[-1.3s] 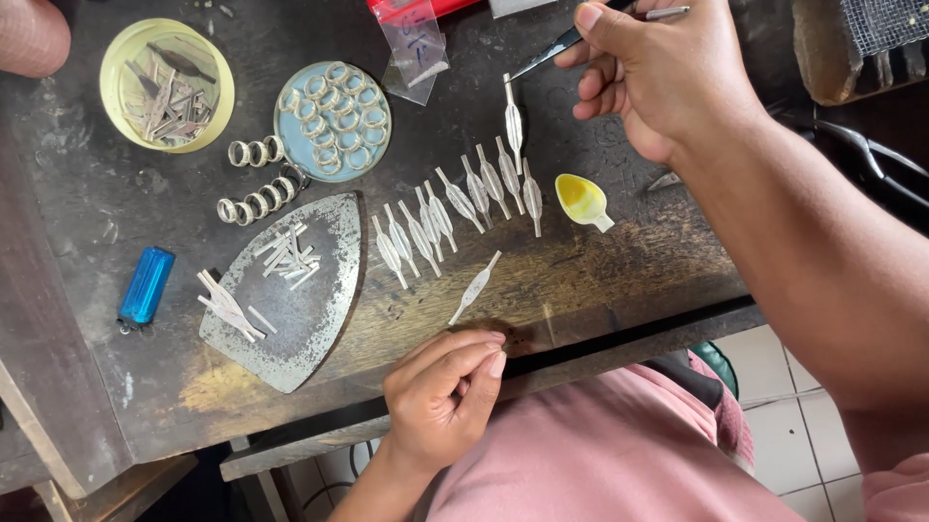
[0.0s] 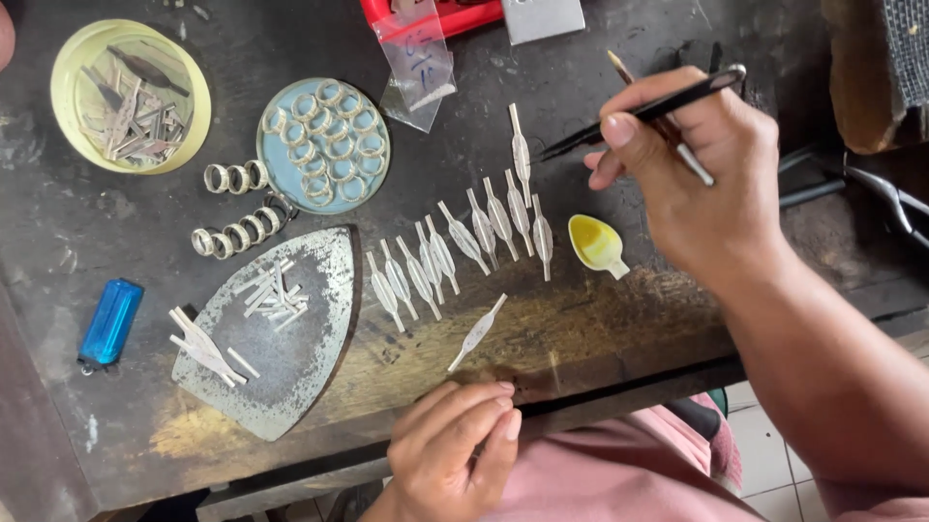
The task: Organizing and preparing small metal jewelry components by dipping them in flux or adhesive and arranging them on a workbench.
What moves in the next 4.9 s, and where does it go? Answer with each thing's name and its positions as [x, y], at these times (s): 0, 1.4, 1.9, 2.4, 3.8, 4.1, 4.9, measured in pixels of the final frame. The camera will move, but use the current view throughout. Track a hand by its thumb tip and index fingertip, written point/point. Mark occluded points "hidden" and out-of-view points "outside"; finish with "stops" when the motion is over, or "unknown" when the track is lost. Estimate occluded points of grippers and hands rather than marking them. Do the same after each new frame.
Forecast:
black metal tweezers: [643, 113] [632, 124] [633, 125] [637, 122] [635, 124] [635, 124] [602, 137]
thin brush with metal end: [662, 120] [646, 124] [647, 125] [650, 122] [653, 124] [652, 123] [625, 273]
left hand: [519, 411]/[513, 406] [554, 322]/[546, 322] [556, 321]/[547, 322] [556, 324]/[548, 325] [555, 330]/[551, 328] [555, 328]/[551, 329] [479, 413]/[455, 450]
right hand: [605, 116]/[607, 119] [598, 128]/[597, 128] [600, 130]/[599, 126] [602, 129]/[604, 125] [605, 121]/[606, 120] [603, 121]/[604, 120] [649, 150]/[628, 176]

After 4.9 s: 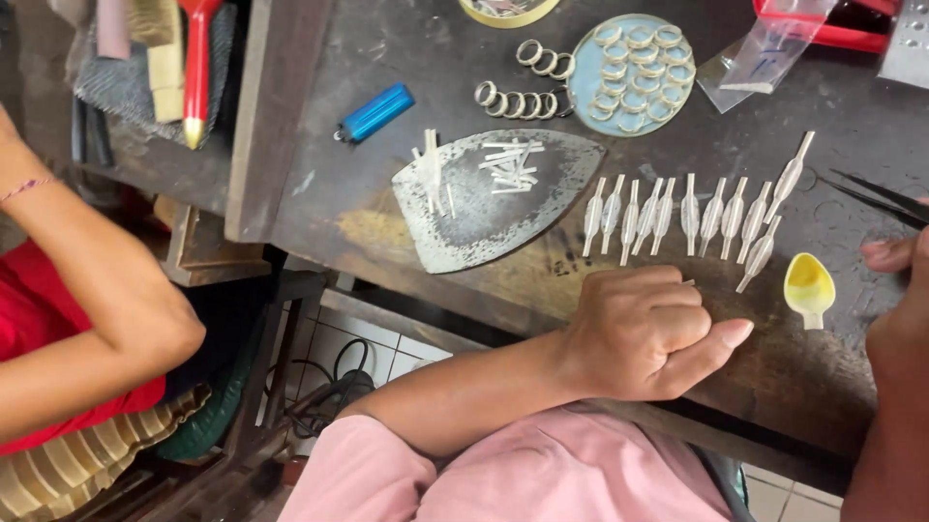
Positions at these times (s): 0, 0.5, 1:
black metal tweezers: [897, 204] [802, 370] [678, 379]
thin brush with metal end: [890, 313] [823, 380] [738, 380]
left hand: [745, 326]/[662, 354] [561, 200]/[574, 182] outside
right hand: outside/[892, 253] [775, 357]/[779, 337] [720, 346]/[702, 324]

